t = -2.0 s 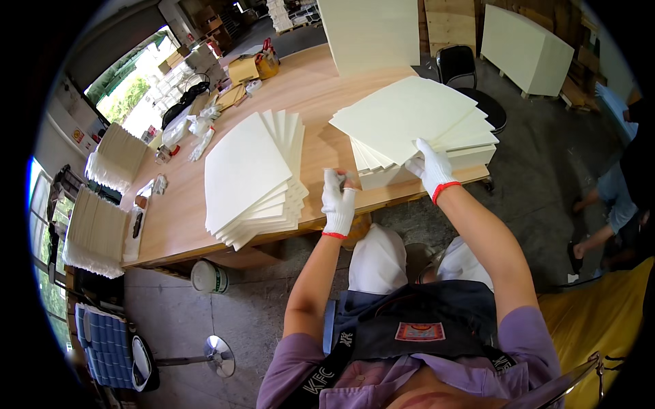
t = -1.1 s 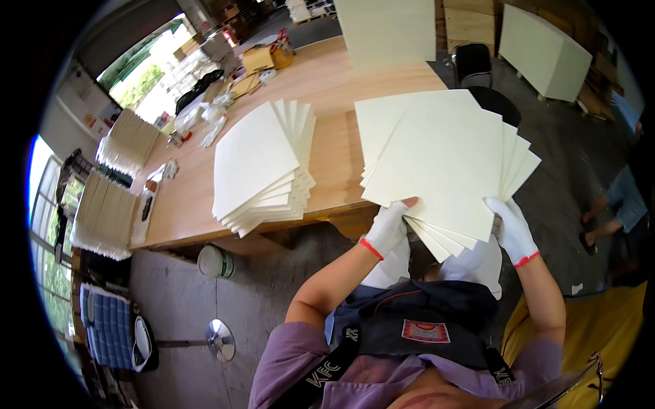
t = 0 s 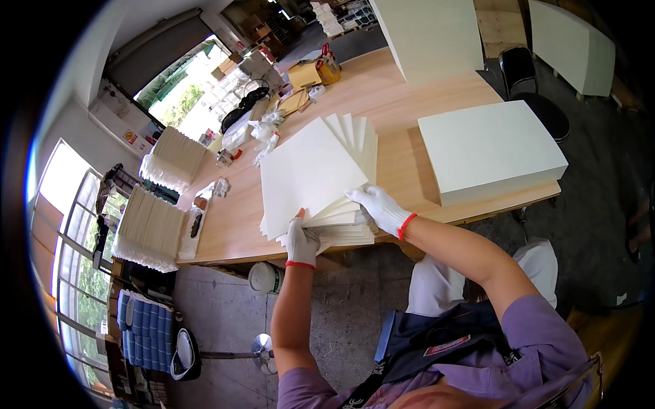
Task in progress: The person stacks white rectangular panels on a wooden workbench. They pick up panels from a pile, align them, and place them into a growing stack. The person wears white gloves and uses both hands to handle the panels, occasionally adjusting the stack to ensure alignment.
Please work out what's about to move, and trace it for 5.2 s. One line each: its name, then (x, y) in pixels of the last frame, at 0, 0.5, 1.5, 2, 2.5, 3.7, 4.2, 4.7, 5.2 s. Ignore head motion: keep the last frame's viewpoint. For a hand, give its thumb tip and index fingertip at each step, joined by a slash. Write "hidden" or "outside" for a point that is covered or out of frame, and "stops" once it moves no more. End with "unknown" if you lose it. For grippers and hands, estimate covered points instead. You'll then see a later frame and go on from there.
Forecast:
left hand: (296, 213)/(299, 210) (292, 244)/(297, 234) (282, 246)/(270, 244) (425, 228)/(427, 219) (533, 153)/(537, 149) (541, 162)/(542, 149) (541, 157)/(545, 149) (545, 152)/(548, 143) (542, 165)/(545, 150)
right hand: (346, 191)/(357, 204) (367, 203)/(376, 205) (368, 192)/(376, 179) (567, 154)/(564, 160) (555, 158)/(563, 169) (564, 142)/(557, 151) stops

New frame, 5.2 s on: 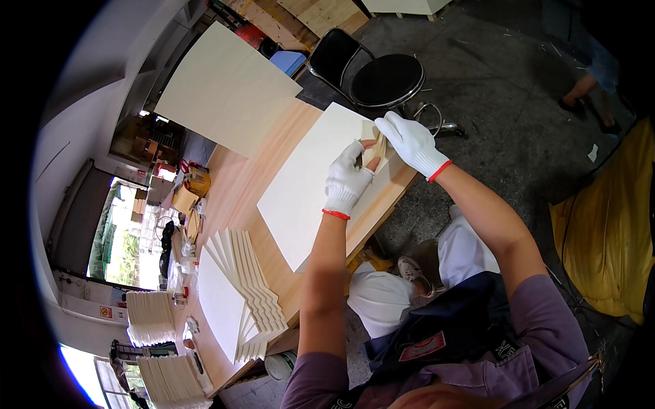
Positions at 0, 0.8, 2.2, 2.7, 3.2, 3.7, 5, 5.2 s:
right hand: (380, 122)/(390, 129) (380, 121)/(390, 130) (382, 123)/(386, 129) (382, 123)/(389, 130) (382, 124)/(389, 128) (380, 124)/(390, 131) (388, 141)/(398, 133) (379, 131)/(383, 128)

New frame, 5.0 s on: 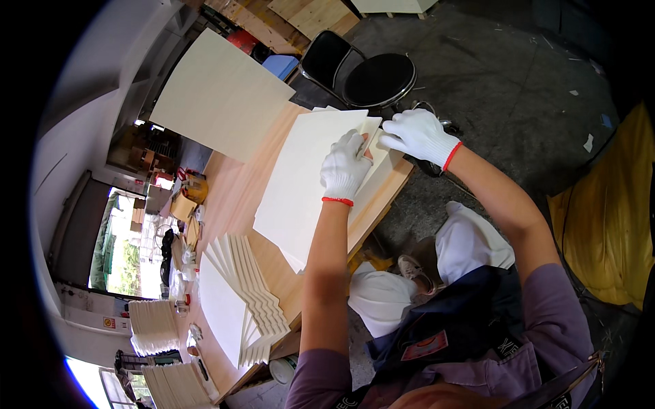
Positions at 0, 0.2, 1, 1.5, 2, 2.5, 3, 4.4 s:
left hand: (366, 152)/(363, 136) (367, 153)/(365, 138) (368, 152)/(365, 137) (373, 159)/(369, 143) (372, 158)/(371, 145) (367, 154)/(369, 140) (376, 161)/(371, 143) (369, 155)/(367, 138)
right hand: (382, 139)/(392, 132) (373, 130)/(377, 127) (377, 123)/(379, 127) (377, 124)/(383, 128) (377, 125)/(384, 128) (377, 124)/(385, 130) (377, 124)/(386, 130) (374, 130)/(380, 131)

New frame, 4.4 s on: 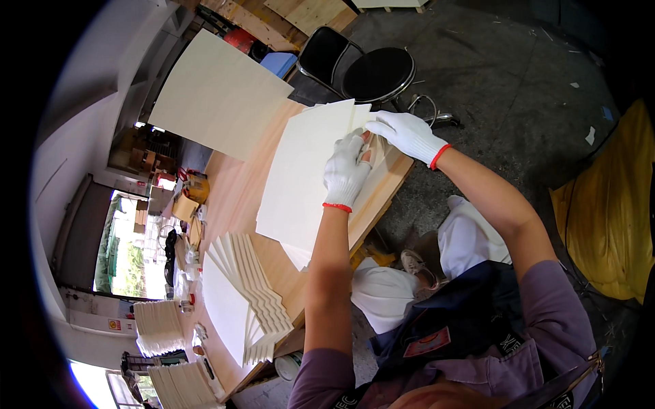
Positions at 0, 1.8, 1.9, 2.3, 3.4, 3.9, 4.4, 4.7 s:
fanned bunch of white panels: (307, 176) (307, 176) (307, 177) (307, 177) (327, 201) (253, 274) (221, 306) (225, 304)
left hand: (367, 151)/(364, 134) (369, 151)/(368, 138) (369, 150)/(367, 138) (372, 156)/(371, 137) (304, 264)/(328, 243) (280, 332)/(271, 323) (236, 331)/(237, 325) (243, 328)/(243, 322)
right hand: (370, 125)/(377, 126) (374, 122)/(381, 125) (374, 122)/(382, 125) (376, 119)/(382, 124) (379, 181)/(381, 186) (313, 248)/(315, 253) (232, 306)/(245, 307) (239, 301)/(252, 303)

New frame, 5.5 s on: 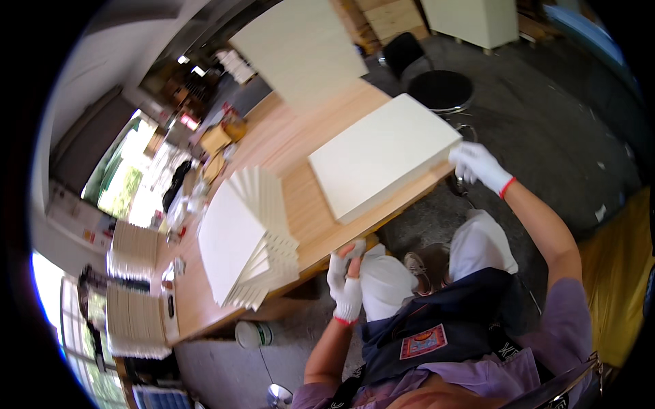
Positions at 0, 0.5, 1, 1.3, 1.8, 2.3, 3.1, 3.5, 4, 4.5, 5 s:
left hand: (357, 258)/(352, 244) (426, 143)/(428, 137) (429, 144)/(431, 134) (431, 148)/(429, 132) (433, 146)/(433, 132) (428, 138)/(431, 129) (434, 145)/(433, 134) (434, 147)/(437, 131) (433, 138)/(433, 120) (432, 150)/(431, 133) (431, 144)/(432, 128)
right hand: (453, 158)/(453, 165) (446, 136)/(460, 136) (448, 117)/(449, 129) (449, 118)/(449, 128) stops

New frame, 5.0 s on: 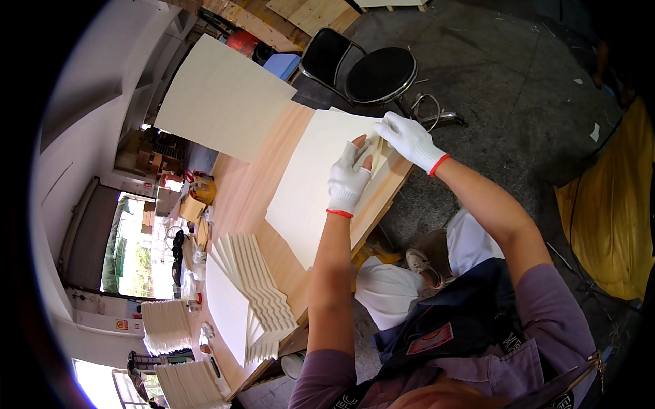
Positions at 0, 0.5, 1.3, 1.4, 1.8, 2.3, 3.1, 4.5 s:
right hand: (377, 127)/(388, 130) (375, 132)/(385, 130) (375, 126)/(384, 130) (376, 125)/(385, 130) (376, 126)/(386, 132) (378, 126)/(388, 130) (383, 145)/(393, 133) (378, 128)/(384, 128)

